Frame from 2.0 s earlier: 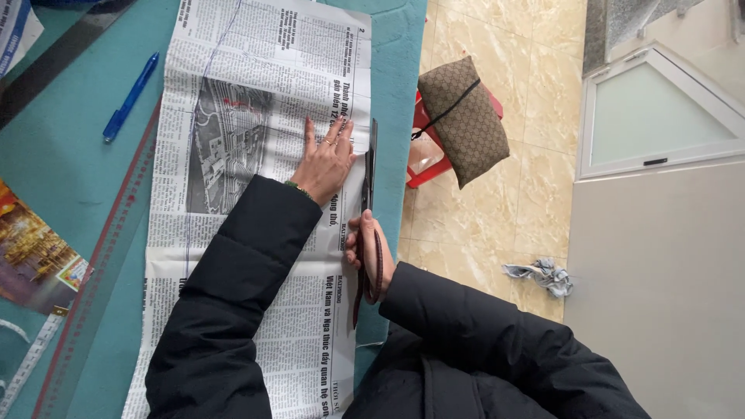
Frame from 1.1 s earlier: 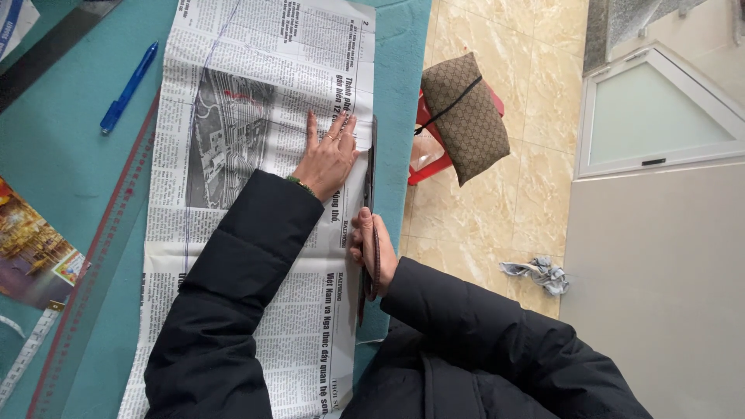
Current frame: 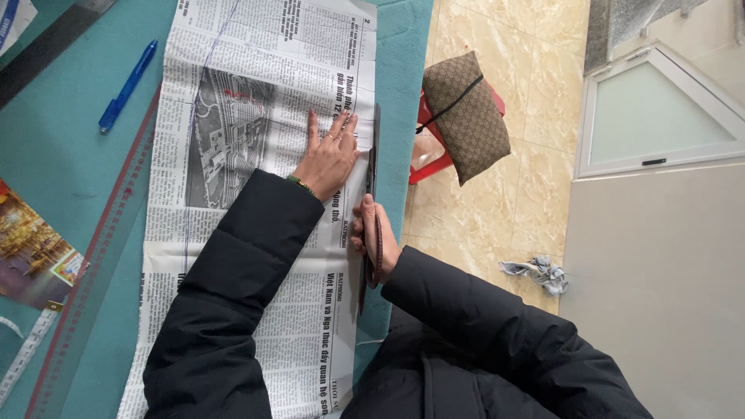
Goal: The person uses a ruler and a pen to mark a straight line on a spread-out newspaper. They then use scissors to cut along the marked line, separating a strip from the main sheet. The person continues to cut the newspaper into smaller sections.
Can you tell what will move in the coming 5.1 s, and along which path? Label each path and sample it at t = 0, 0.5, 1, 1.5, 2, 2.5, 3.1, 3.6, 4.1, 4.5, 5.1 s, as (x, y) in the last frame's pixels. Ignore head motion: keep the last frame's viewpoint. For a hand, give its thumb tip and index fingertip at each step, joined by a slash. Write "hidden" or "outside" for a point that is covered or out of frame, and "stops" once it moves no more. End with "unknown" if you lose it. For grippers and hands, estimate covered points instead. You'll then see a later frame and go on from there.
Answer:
large black tailor's scissors: (371, 193) (373, 195) (456, 156) (506, 122) (446, 71) (392, 33) outside outside outside outside outside
long pen-marked newspaper sheet: (256, 244) (258, 245) (245, 249) (254, 294) (273, 298) (256, 287) (273, 265) (295, 198) (300, 184) (299, 188) (302, 195)
left hand: (361, 152)/(355, 140) (363, 152)/(355, 143) (357, 176)/(347, 163) (386, 245)/(353, 210) (367, 133)/(316, 146) (383, 135)/(327, 129) (380, 55)/(339, 61) (384, 45)/(343, 42) stops
right hand: (369, 196)/(354, 211) (368, 196)/(355, 212) (458, 161)/(435, 168) (519, 144)/(501, 153) (476, 89)/(445, 91) (424, 34)/(396, 57) outside outside outside outside outside

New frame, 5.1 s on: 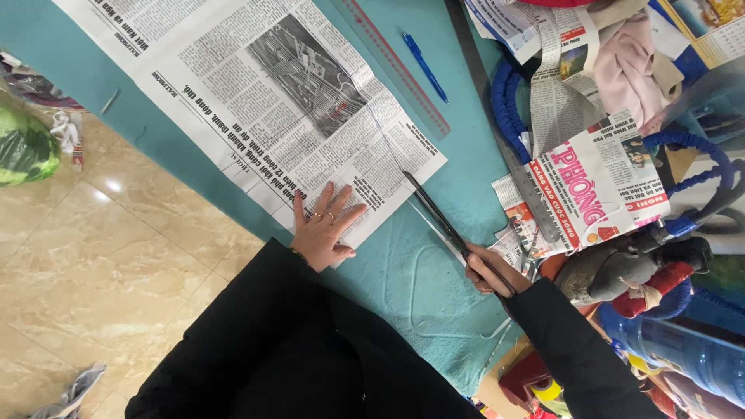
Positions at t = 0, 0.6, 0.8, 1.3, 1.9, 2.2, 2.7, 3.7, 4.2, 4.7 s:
large black tailor's scissors: (458, 241) (443, 227) (440, 227) (429, 212) (416, 196) (416, 192) (414, 180) (426, 195) (422, 189) (416, 181)
long pen-marked newspaper sheet: (250, 93) (250, 86) (248, 80) (245, 80) (235, 82) (235, 81) (235, 83) (248, 93) stops
left hand: (353, 253)/(367, 206) (352, 252)/(358, 198) (353, 252)/(356, 195) (351, 252)/(353, 194) (349, 254)/(351, 194) (349, 254)/(351, 195) (348, 253)/(352, 193) (371, 240)/(372, 199) (354, 187)/(344, 133) (353, 187)/(338, 123)
right hand: (471, 258)/(455, 244) (453, 243)/(438, 227) (451, 242)/(435, 226) (434, 226)/(423, 211) (422, 210)/(411, 197) (422, 205)/(412, 195) (419, 193)/(409, 192) (436, 209)/(418, 200) (433, 205)/(420, 192) (424, 194)/(413, 185)

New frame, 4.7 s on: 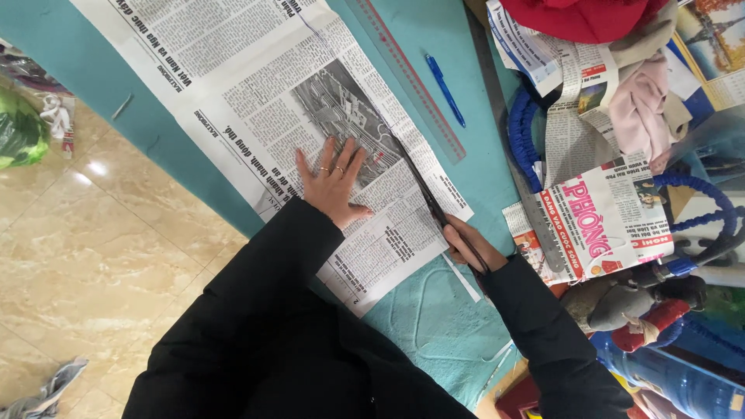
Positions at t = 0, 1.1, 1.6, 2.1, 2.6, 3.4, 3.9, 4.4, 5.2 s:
large black tailor's scissors: (436, 211) (425, 183) (419, 171) (405, 154) (381, 128) (379, 118) (361, 101) (398, 134) (379, 112)
long pen-marked newspaper sheet: (275, 112) (269, 106) (262, 103) (247, 78) (237, 69) (231, 67) (231, 62) (246, 100) (246, 86)
left hand: (373, 212)/(363, 148) (370, 214)/(357, 137) (369, 210)/(352, 133) (363, 212)/(347, 130) (359, 206)/(340, 127) (356, 209)/(340, 127) (353, 214)/(344, 134) (398, 288)/(411, 217) (277, 105)/(243, 18)
right hand: (445, 226)/(432, 214) (435, 194)/(421, 193) (427, 185)/(416, 177) (412, 168)/(404, 165) (383, 137)/(376, 146) (383, 127)/(377, 138) (362, 104)/(369, 121) (411, 147)/(410, 156) (390, 127)/(386, 138)

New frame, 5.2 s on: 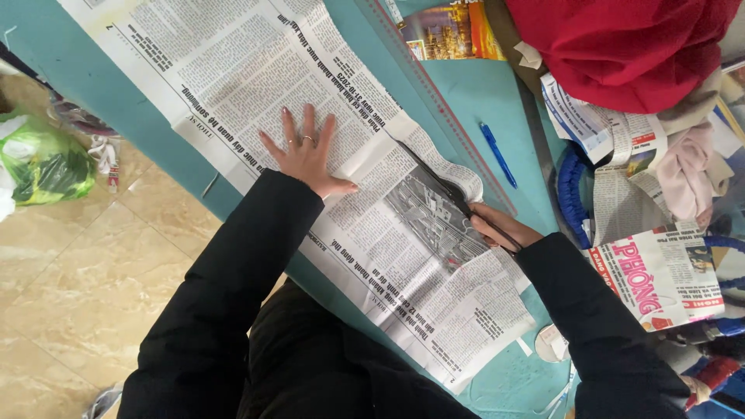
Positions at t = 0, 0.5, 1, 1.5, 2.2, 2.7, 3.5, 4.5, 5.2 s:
large black tailor's scissors: (458, 198) (450, 190) (447, 191) (432, 174) (413, 148) (398, 132) (377, 114) (374, 112) (357, 97)
long pen-marked newspaper sheet: (332, 172) (327, 171) (327, 172) (323, 169) (310, 157) (300, 145) (291, 138) (281, 129) (272, 121)
left hand: (358, 187)/(333, 114) (357, 188)/(335, 114) (358, 184)/(341, 116) (355, 186)/(337, 115) (351, 182)/(328, 103) (347, 179)/(321, 94) (342, 176)/(316, 92) (302, 108)/(279, 37) (297, 105)/(264, 26)
right hand: (470, 215)/(462, 220) (469, 210)/(454, 207) (465, 206)/(451, 204) (443, 190)/(434, 192) (421, 160)/(414, 169) (406, 148)/(406, 157) (379, 123)/(377, 140) (382, 119)/(380, 136) (357, 108)/(371, 111)

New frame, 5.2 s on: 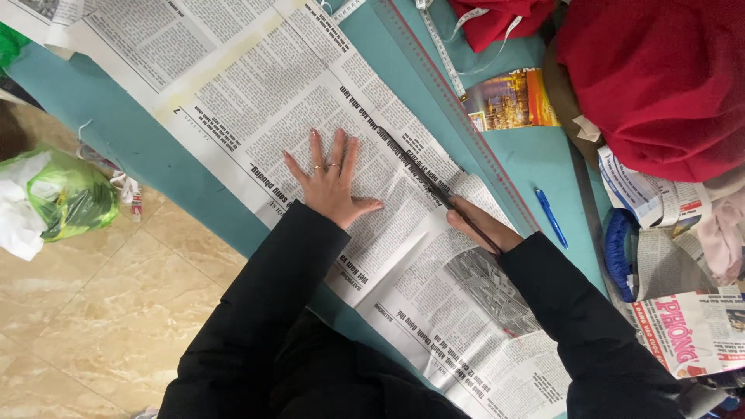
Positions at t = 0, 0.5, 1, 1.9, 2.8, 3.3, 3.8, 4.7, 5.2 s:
large black tailor's scissors: (440, 194) (432, 186) (423, 175) (401, 157) (362, 115) (364, 111) (365, 107) (329, 68) (322, 59)
long pen-marked newspaper sheet: (361, 223) (360, 223) (359, 225) (364, 241) (339, 205) (336, 196) (335, 189) (331, 176) (330, 175)
left hand: (381, 203)/(356, 136) (380, 203)/(344, 133) (377, 200)/(338, 132) (377, 212)/(337, 142) (360, 203)/(329, 130) (353, 204)/(336, 134) (271, 96)/(236, 17) (267, 101)/(235, 11) (270, 102)/(239, 15)
right hand: (448, 216)/(447, 201) (442, 203)/(437, 205) (430, 190)/(424, 193) (405, 162)/(403, 173) (355, 120)/(366, 132) (362, 115)/(366, 127) (370, 116)/(371, 134) (334, 78)/(341, 98) (318, 69)/(327, 88)

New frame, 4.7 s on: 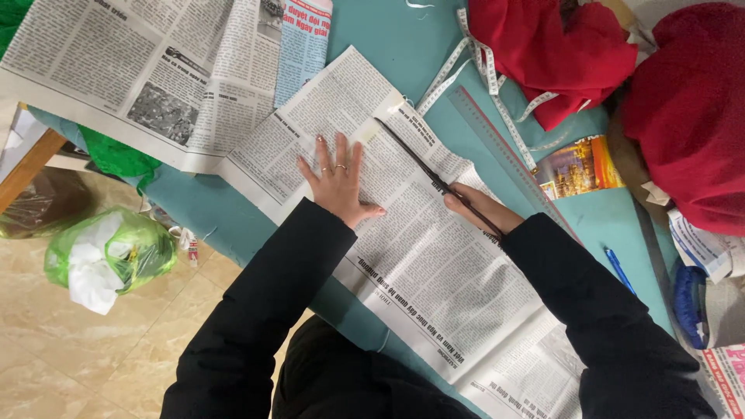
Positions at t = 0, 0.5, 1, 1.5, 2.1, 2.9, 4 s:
large black tailor's scissors: (439, 184) (437, 180) (428, 167) (432, 171) (432, 171) (414, 152) (395, 128)
right hand: (450, 197)/(448, 206) (438, 193)/(437, 200) (438, 182)/(425, 181) (434, 187)/(433, 186) (433, 186)/(435, 192) (414, 165)/(421, 179) (396, 144)/(404, 153)

